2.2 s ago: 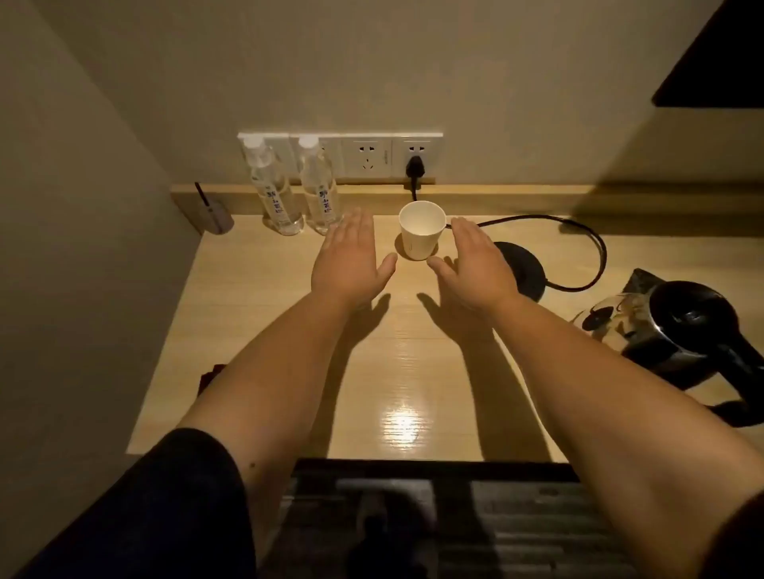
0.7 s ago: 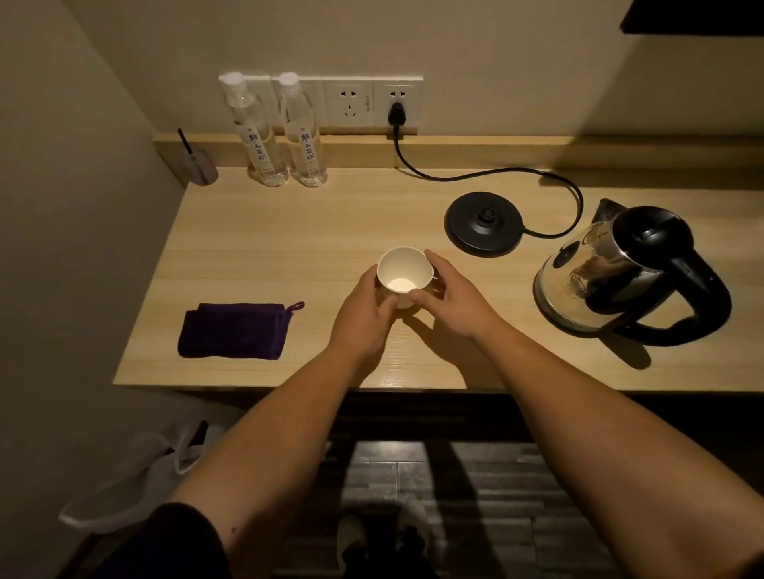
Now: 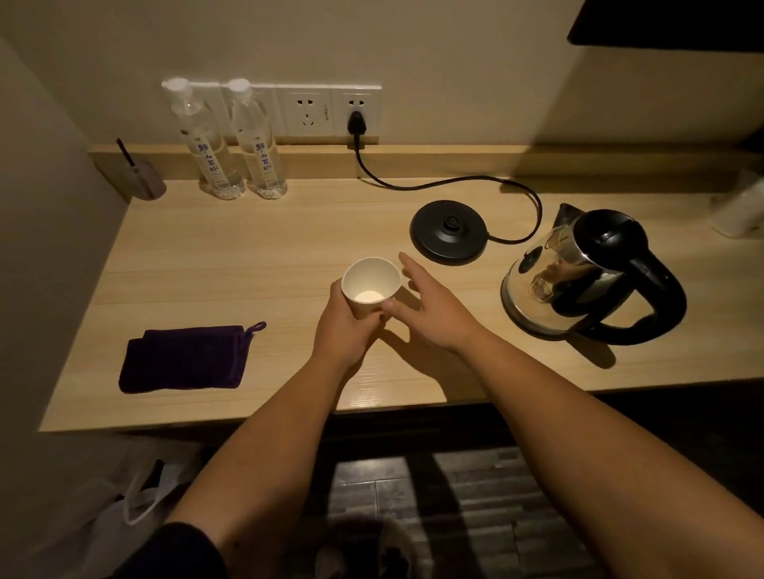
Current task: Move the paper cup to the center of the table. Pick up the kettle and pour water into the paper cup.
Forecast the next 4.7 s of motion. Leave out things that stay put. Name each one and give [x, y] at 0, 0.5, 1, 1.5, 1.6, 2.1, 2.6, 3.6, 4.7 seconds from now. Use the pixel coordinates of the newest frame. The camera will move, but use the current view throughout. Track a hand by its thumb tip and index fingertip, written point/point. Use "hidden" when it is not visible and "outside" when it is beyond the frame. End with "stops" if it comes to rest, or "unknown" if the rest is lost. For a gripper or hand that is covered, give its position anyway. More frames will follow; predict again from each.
steel kettle with black handle: [585, 277] [574, 277] [551, 271] [471, 276] [471, 276] [480, 264] [483, 258] [489, 255] [490, 253]
right hand: [380, 298]/[399, 250] [615, 295]/[665, 259] [604, 277]/[627, 255] [496, 261]/[491, 227] [487, 261]/[478, 228] [455, 242]/[448, 208] [444, 237]/[436, 203] [437, 232]/[431, 201] [436, 231]/[429, 198]

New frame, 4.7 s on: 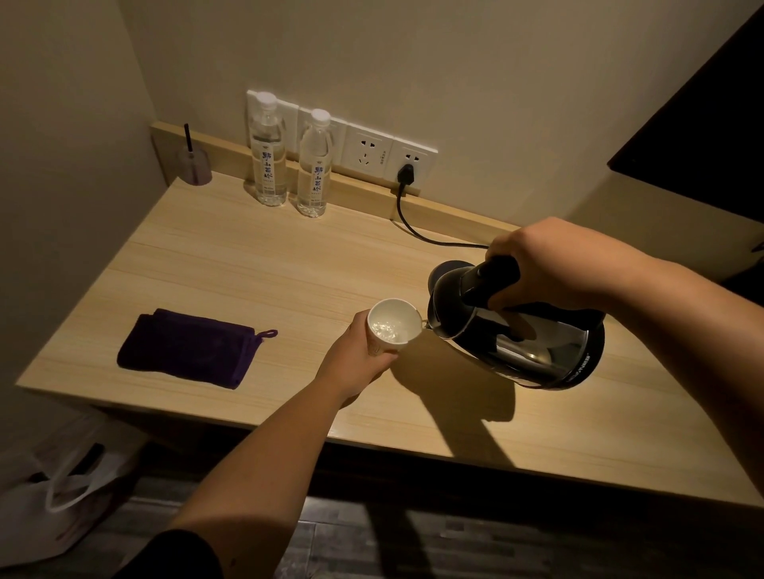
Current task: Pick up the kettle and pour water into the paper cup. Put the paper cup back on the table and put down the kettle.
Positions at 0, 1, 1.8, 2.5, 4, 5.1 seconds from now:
white paper cup: [393, 326] [392, 327] [394, 326] [379, 243] [377, 230] [377, 230]
steel kettle with black handle: [516, 325] [556, 356] [568, 355] [568, 355] [568, 355] [539, 325]
left hand: [398, 354]/[377, 311] [402, 354]/[380, 312] [403, 352]/[386, 302] [374, 263]/[371, 234] [374, 321]/[365, 296] [373, 320]/[366, 295]
right hand: [483, 294]/[482, 264] [598, 370]/[626, 354] [416, 365]/[430, 327] [376, 261]/[386, 234] [594, 340]/[623, 309] [590, 332]/[618, 326]

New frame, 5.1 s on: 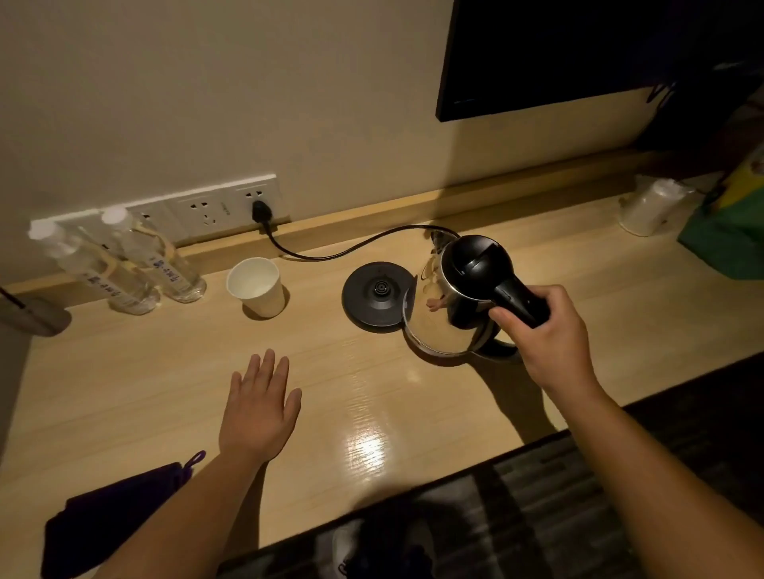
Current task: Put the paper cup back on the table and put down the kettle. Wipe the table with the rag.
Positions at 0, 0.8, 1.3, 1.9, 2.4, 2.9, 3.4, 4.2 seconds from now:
steel kettle with black handle: [463, 298] [385, 266] stops
purple rag: [105, 516] [105, 516] [105, 516] [105, 516] [105, 516] [111, 519] [136, 577] [62, 383]
left hand: [294, 387]/[282, 357] [294, 387]/[280, 355] [293, 387]/[281, 356] [265, 405]/[233, 378] [83, 559]/[8, 553] outside outside outside
right hand: [492, 314]/[518, 292] [402, 265]/[423, 245] [400, 265]/[420, 244] [319, 393]/[319, 341] [158, 507]/[164, 443] outside/[65, 529] outside [47, 414]/[28, 392]

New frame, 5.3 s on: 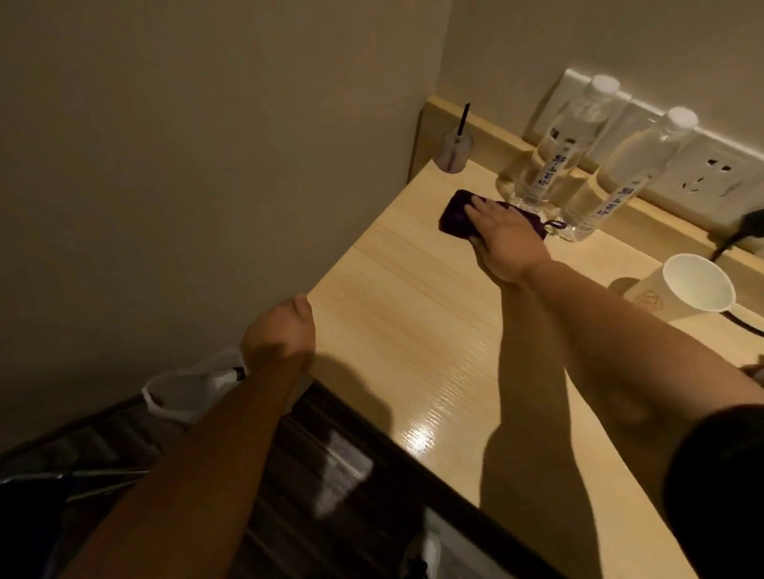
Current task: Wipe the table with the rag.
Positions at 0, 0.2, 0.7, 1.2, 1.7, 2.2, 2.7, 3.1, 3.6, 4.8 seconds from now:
purple rag: [489, 221] [493, 237] [497, 517] [637, 340] [565, 327] outside [748, 393] [694, 501] outside [486, 361]
left hand: [295, 290]/[295, 325] [295, 291]/[295, 324] [300, 294]/[289, 313] [374, 322]/[339, 294] [371, 324]/[339, 296] [374, 326]/[339, 297] [372, 325]/[337, 297] [374, 326]/[338, 296] [375, 322]/[346, 294] [420, 352]/[453, 342]
right hand: [474, 236]/[471, 206] [473, 254]/[470, 224] [466, 552]/[455, 493] [641, 324]/[624, 301] [547, 344]/[544, 308] outside [714, 410]/[727, 362] [666, 525]/[661, 473] outside [515, 408]/[519, 388]

